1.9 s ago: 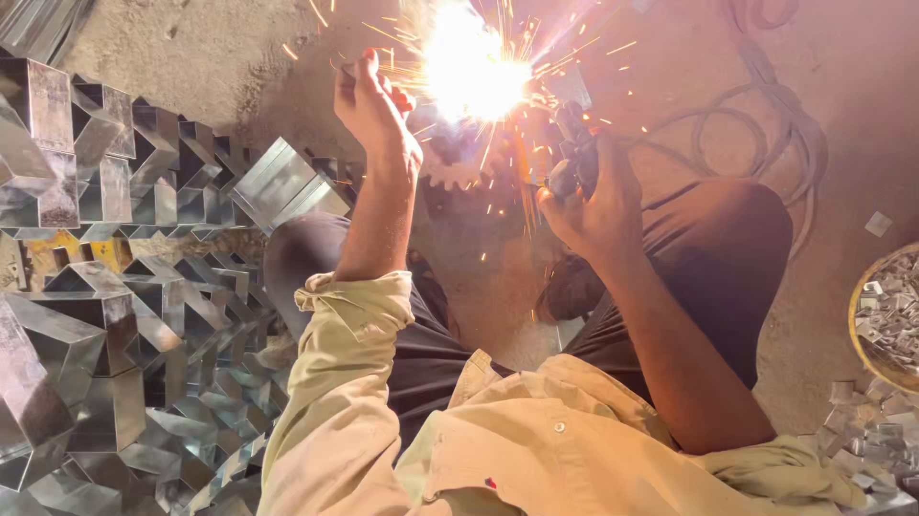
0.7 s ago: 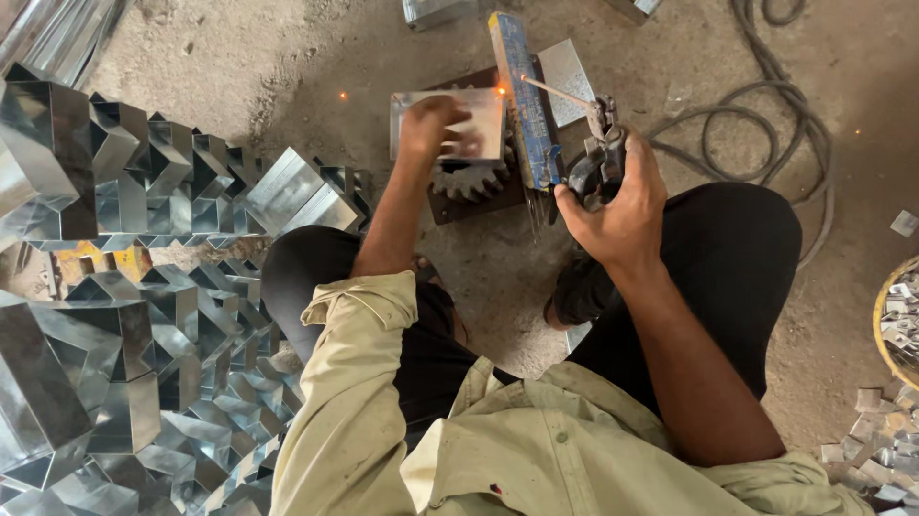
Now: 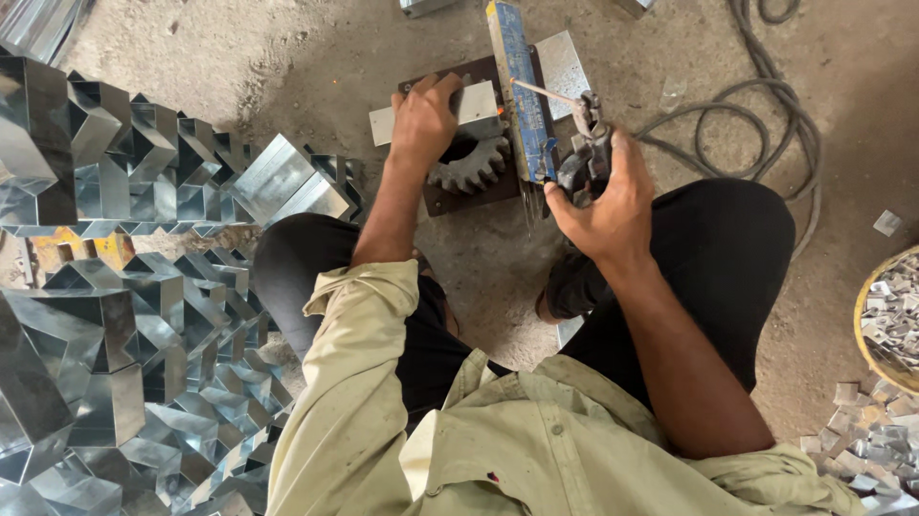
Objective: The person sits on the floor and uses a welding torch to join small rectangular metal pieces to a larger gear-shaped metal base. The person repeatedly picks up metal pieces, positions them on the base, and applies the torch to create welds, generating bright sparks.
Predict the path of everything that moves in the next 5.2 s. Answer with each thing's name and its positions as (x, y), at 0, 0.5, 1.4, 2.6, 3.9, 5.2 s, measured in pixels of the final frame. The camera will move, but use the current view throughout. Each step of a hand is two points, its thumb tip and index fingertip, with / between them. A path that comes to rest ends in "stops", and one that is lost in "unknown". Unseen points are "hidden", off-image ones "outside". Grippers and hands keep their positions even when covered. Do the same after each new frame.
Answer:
folded sheet-metal box: (435, 113) (448, 116) (450, 110) (450, 113) (439, 84) (438, 86)
left hand: (443, 99)/(457, 82) (416, 66)/(430, 52) (400, 56)/(406, 48) (450, 136)/(433, 69) (443, 88)/(428, 83) (411, 95)/(431, 122)
right hand: (551, 182)/(604, 122) (542, 188)/(586, 128) (539, 181)/(587, 121) (547, 174)/(606, 116) (541, 181)/(594, 121) (537, 178)/(588, 119)

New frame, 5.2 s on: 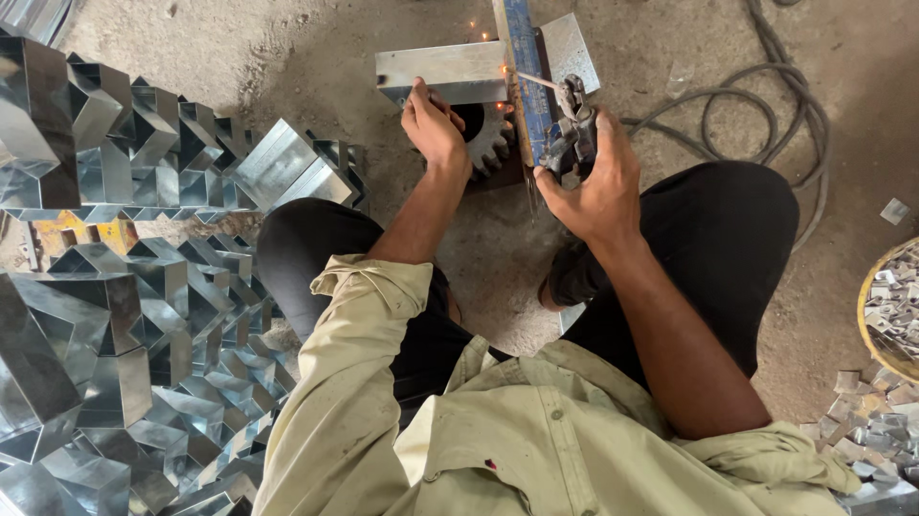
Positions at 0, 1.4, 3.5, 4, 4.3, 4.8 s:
welding electrode holder with rod: (577, 129) (603, 123) (555, 117) stops
folded sheet-metal box: hidden hidden outside (442, 95) (430, 89) (432, 90)
left hand: (413, 81)/(433, 109) (412, 84)/(430, 101) (34, 218)/outside (445, 125)/(430, 72) (427, 122)/(420, 68) (408, 61)/(389, 21)
right hand: (540, 167)/(593, 107) (555, 156)/(611, 102) (516, 159)/(568, 93) stops

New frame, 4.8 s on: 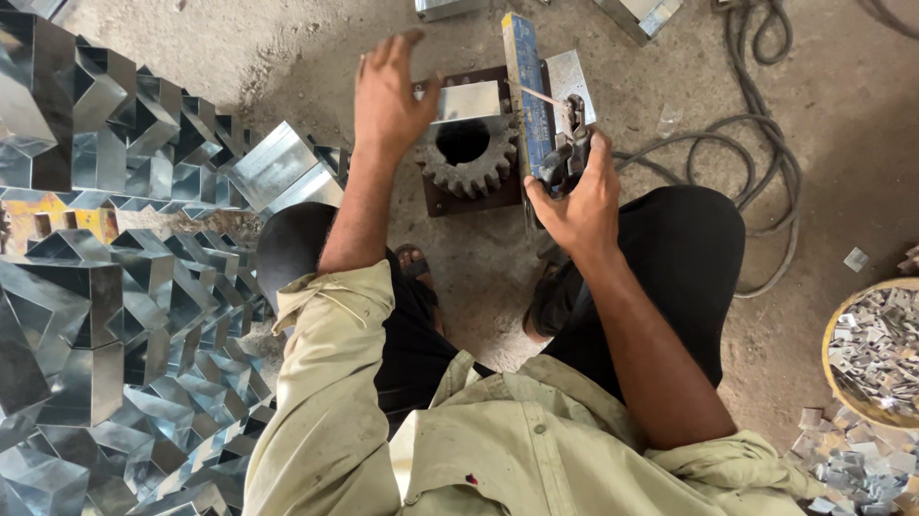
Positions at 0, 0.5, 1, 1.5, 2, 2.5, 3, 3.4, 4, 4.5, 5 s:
welding electrode holder with rod: (572, 146) (573, 148) (573, 147) (582, 142) (592, 142) (597, 142) (568, 152) (556, 157) (551, 152) (559, 156) (561, 158)
folded sheet-metal box: (445, 105) (445, 105) (445, 105) (445, 105) (459, 96) (434, 63) (441, 91) (443, 88) (432, 79) (444, 92) (445, 92)
left hand: (430, 77)/(416, 37) (401, 47)/(390, 27) (413, 53)/(400, 35) (399, 49)/(387, 23) (455, 121)/(445, 80) (435, 78)/(422, 65) (433, 86)/(425, 86) (435, 94)/(446, 105) (431, 95)/(434, 96) (407, 101)/(423, 102) (409, 103)/(425, 106)
right hand: (529, 178)/(586, 126) (535, 179)/(592, 129) (535, 176)/(577, 135) (541, 175)/(595, 129) (544, 171)/(604, 123) (546, 170)/(604, 125) (530, 183)/(587, 128) (526, 190)/(573, 133) (529, 190)/(569, 141) (528, 189)/(578, 132) (531, 192)/(579, 136)

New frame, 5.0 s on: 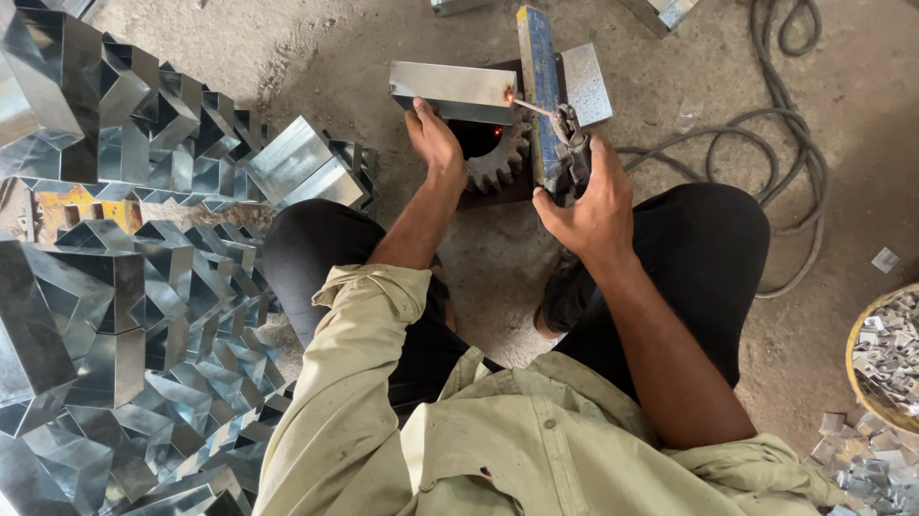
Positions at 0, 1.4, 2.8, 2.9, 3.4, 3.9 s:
welding electrode holder with rod: (570, 155) (603, 143) (595, 143) (595, 144) (596, 143) (610, 139)
folded sheet-metal box: (452, 90) (438, 105) (477, 108) stops
left hand: (416, 102)/(433, 104) (462, 142)/(461, 124) (420, 24)/(425, 7) (409, 23)/(412, 3) (400, 32)/(408, 5) (439, 58)/(430, 21)
right hand: (540, 190)/(588, 133) (557, 173)/(610, 124) (558, 173)/(613, 121) (559, 172)/(614, 120) (561, 172)/(600, 137) (564, 167)/(614, 127)

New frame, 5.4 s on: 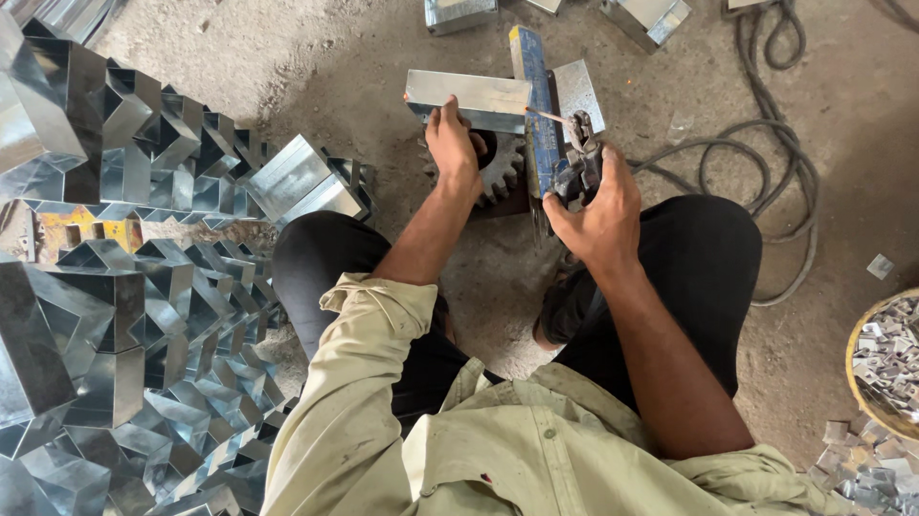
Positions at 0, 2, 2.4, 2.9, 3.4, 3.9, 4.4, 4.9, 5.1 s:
welding electrode holder with rod: (582, 162) (567, 167) (541, 175) (592, 195) (588, 208) (596, 183) (594, 177) stops
folded sheet-metal box: hidden hidden outside (40, 278) (436, 131) (476, 140) (480, 146) (467, 169) (467, 169)
left hand: (449, 100)/(458, 117) (290, 21)/outside outside (66, 309)/(58, 308) (416, 138)/(387, 124) (471, 124)/(462, 112) (478, 108)/(473, 101) outside outside
right hand: (548, 191)/(597, 141) (540, 189)/(590, 147) (514, 217)/(546, 187) (553, 221)/(586, 190) (557, 229)/(609, 184) (551, 211)/(609, 167) (553, 203)/(610, 154) stops

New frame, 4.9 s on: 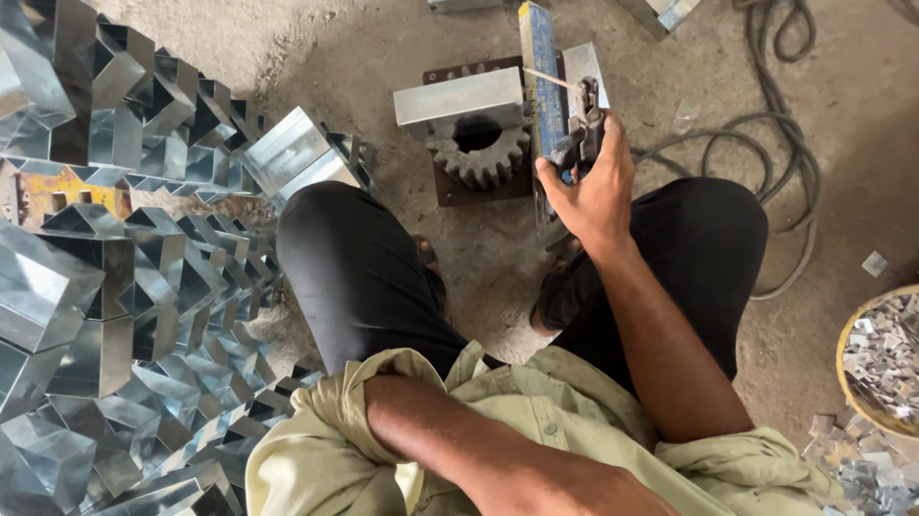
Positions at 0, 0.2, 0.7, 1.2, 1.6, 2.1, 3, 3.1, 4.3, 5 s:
left hand: outside (605, 483)/(658, 465) (597, 435)/(642, 425) (393, 40)/(398, 28) (603, 438)/(639, 424) (604, 462)/(634, 427) (367, 31)/(362, 18) (366, 38)/(364, 20) (376, 35)/(373, 20) (383, 38)/(379, 18)

